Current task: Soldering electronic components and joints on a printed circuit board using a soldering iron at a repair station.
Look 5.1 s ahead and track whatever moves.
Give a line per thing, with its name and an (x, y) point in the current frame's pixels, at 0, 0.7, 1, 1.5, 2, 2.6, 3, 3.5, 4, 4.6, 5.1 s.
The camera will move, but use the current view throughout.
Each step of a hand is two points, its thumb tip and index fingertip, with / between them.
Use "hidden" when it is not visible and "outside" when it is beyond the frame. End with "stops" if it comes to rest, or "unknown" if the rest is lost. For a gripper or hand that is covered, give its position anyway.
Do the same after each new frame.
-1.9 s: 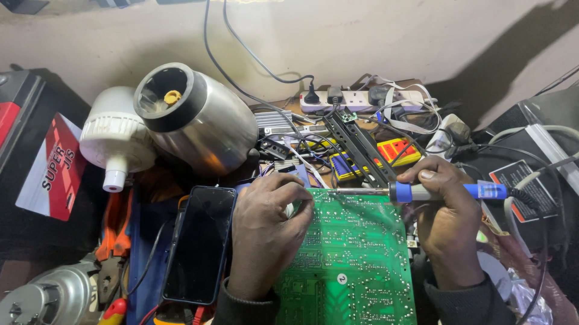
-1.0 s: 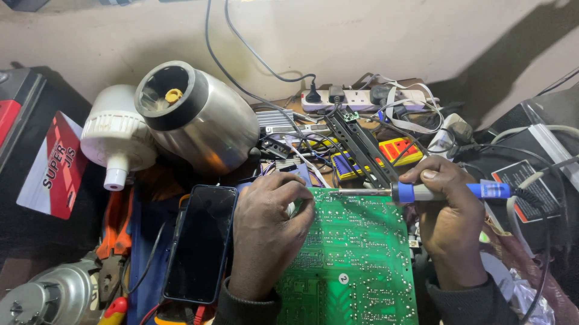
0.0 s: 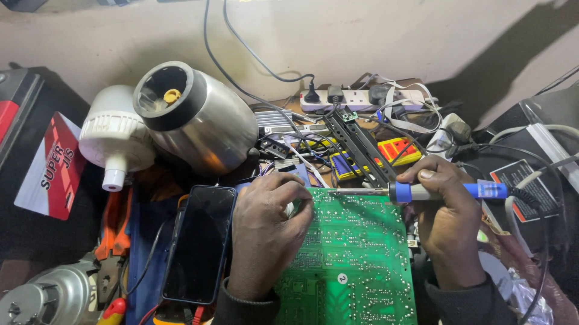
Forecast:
blue and grey soldering iron: (420, 192) (429, 191) (427, 191) (427, 192) (427, 191) (428, 190) (440, 189) stops
right hand: (426, 180)/(407, 182) (436, 177)/(422, 179) (434, 177)/(418, 179) (434, 178)/(418, 181) (433, 176)/(417, 178) (436, 178)/(419, 178) (451, 175)/(435, 173) (440, 178)/(423, 181) (440, 178)/(421, 182) (439, 178)/(421, 183) (445, 177)/(425, 178)

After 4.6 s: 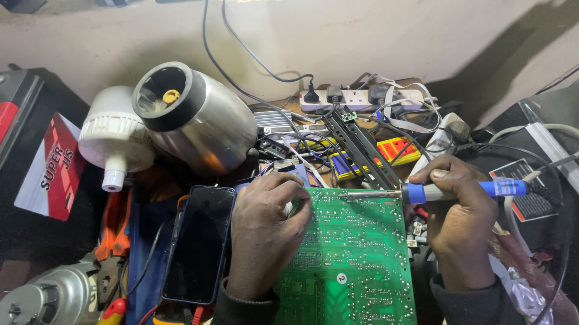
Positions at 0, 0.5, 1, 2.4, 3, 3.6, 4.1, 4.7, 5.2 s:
right hand: (438, 177)/(420, 182) (443, 176)/(424, 178) (442, 176)/(423, 179) (440, 179)/(422, 182) (442, 191)/(422, 190) (447, 179)/(427, 179) (442, 178)/(424, 179) (444, 175)/(427, 177) (446, 180)/(426, 178)

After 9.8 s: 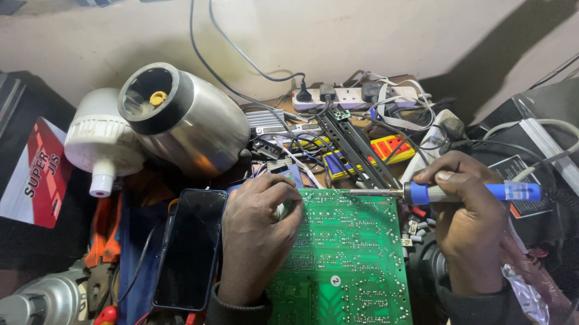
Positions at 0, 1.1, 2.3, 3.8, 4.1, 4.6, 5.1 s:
blue and grey soldering iron: (437, 193) (440, 193) (431, 195) (430, 200) (431, 201) (430, 200) (416, 199)
right hand: (443, 180)/(425, 181) (447, 181)/(428, 179) (437, 182)/(420, 185) (435, 189)/(417, 189) (437, 192)/(418, 191) (436, 191)/(417, 191) (420, 188)/(402, 189)

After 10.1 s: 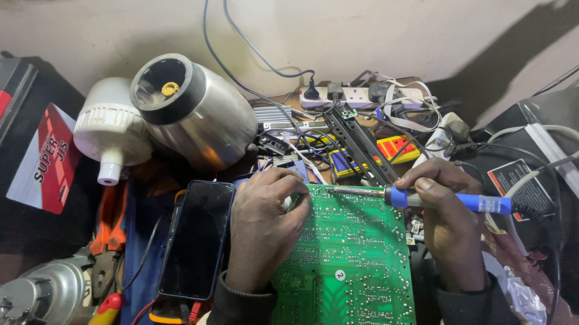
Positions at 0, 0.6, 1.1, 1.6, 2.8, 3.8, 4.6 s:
blue and grey soldering iron: (414, 199) (416, 198) (415, 200) (429, 166) (427, 190) (425, 198) (399, 199)
left hand: (308, 199)/(308, 202) (303, 198)/(306, 199) (302, 198)/(304, 198) (304, 195)/(302, 197) (288, 183)/(289, 185) (281, 184)/(290, 180) (280, 182)/(288, 181)
right hand: (422, 185)/(401, 189) (424, 187)/(404, 188) (424, 188)/(404, 190) (445, 150)/(409, 146) (434, 163)/(417, 178) (446, 172)/(426, 192) (415, 175)/(399, 192)

